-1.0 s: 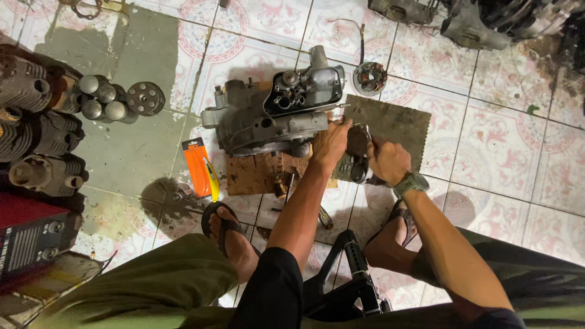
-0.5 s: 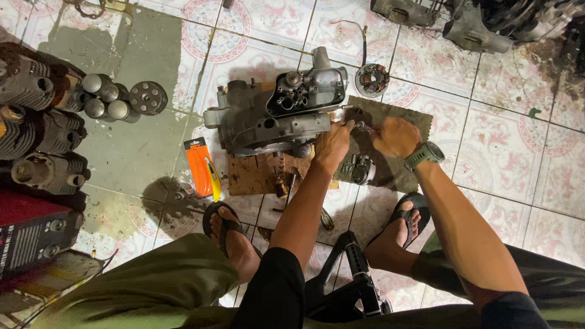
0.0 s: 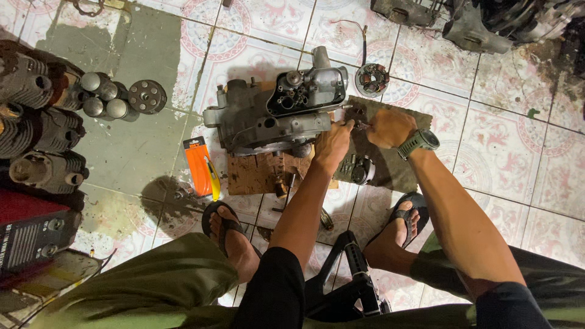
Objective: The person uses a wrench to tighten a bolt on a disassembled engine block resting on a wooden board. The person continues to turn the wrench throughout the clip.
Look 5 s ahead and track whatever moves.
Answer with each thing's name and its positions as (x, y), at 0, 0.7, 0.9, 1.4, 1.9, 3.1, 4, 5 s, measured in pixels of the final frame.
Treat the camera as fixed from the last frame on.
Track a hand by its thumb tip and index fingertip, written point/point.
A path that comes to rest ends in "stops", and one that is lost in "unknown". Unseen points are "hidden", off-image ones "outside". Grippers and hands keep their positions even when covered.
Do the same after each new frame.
right hand: (370, 129)/(378, 139) (351, 141)/(364, 145) (363, 155)/(371, 155) (376, 134)/(386, 147) (372, 128)/(384, 136) (375, 140)/(380, 139) (366, 131)/(376, 137) (376, 138)/(390, 147)

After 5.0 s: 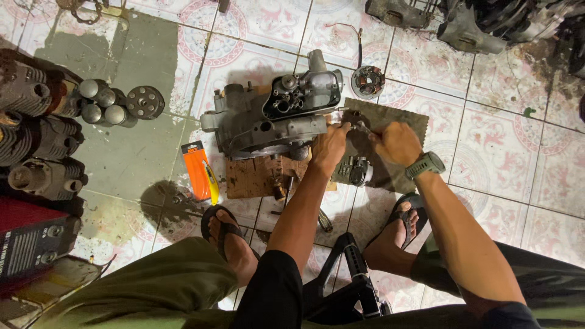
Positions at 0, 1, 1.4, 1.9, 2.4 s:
right hand: (373, 141)/(387, 149) (356, 151)/(369, 145) (366, 156)/(377, 151) (369, 134)/(381, 141) (364, 130)/(375, 142)

